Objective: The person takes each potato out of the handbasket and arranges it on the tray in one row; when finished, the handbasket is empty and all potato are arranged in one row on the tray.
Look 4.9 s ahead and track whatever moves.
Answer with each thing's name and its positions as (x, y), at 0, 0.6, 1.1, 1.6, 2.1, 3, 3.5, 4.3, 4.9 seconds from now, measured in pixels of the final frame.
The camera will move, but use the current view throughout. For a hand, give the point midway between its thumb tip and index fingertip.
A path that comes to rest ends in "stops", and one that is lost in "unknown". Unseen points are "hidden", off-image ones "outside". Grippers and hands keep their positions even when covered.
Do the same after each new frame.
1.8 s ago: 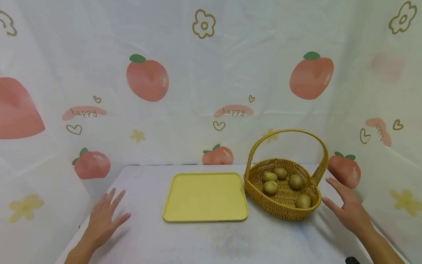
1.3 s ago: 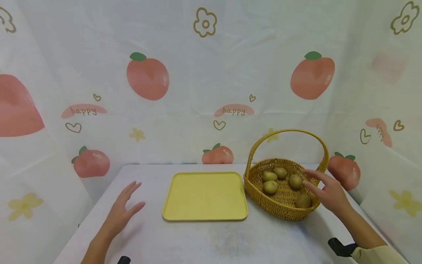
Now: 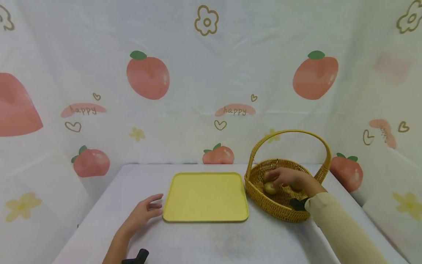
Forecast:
small yellow-brown potato: (271, 188) (269, 190) (267, 190) (269, 185) (269, 177) (228, 192) (202, 198) (174, 203) (172, 204)
right hand: (266, 185) (267, 192) (265, 193) (267, 187) (268, 178) (226, 193) (199, 198) (171, 202) (174, 202)

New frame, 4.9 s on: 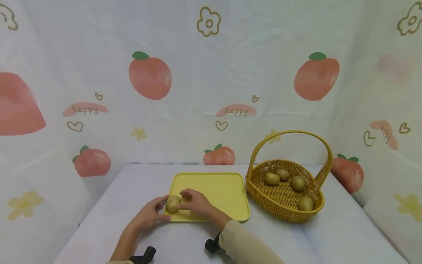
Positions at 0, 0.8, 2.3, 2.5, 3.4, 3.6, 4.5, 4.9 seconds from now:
small yellow-brown potato: (272, 178) (272, 178) (272, 178) (270, 179) (272, 182) (272, 178) (260, 181) (241, 192)
right hand: (175, 202) (215, 198) (266, 173) (264, 178) (270, 183) (270, 180) (257, 182) (237, 192)

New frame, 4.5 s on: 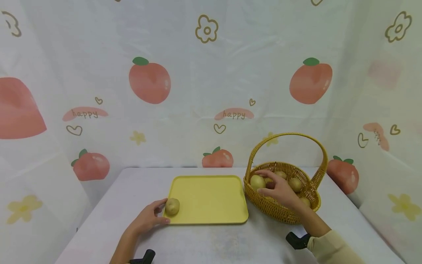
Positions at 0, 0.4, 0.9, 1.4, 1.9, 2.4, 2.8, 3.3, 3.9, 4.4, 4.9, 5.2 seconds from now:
small yellow-brown potato: (258, 183) (239, 194) (216, 203) (196, 206) (187, 205) stops
right hand: (255, 184) (235, 194) (212, 206) (192, 208) (182, 206) (184, 205) (197, 205) (230, 189) (259, 170) (270, 163) (273, 171) (274, 180)

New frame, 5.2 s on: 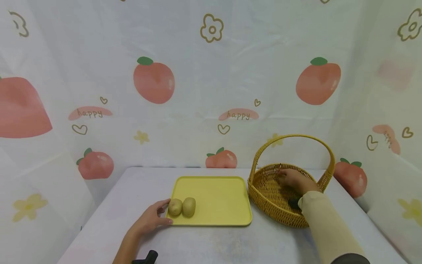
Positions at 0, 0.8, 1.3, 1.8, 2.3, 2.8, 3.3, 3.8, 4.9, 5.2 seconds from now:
small yellow-brown potato: (284, 179) (278, 174) (270, 176) (257, 187) (233, 196) (214, 204) (202, 208) stops
right hand: (278, 182) (273, 175) (266, 177) (253, 189) (228, 199) (207, 207) (195, 210) (199, 209) (253, 183) (266, 176)

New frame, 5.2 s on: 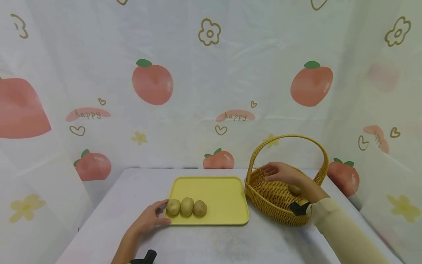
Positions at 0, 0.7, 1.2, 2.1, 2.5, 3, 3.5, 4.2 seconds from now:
small yellow-brown potato: (295, 188) (295, 188) (291, 187) (280, 186) (273, 180) (262, 185) (243, 196) (222, 207)
right hand: (263, 176) (281, 181) (279, 186) (277, 187) (269, 181) (258, 186) (237, 198) (218, 210)

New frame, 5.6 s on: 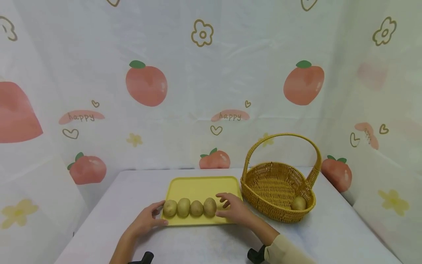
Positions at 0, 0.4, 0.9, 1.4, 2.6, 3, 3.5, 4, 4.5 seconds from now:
small yellow-brown potato: (299, 204) (299, 204) (299, 204) (299, 204) (287, 195) (275, 188) (248, 194) (229, 203) (223, 207)
right hand: (214, 206) (235, 196) (263, 186) (280, 194) (281, 196) (270, 189) (243, 196) (224, 205) (217, 207)

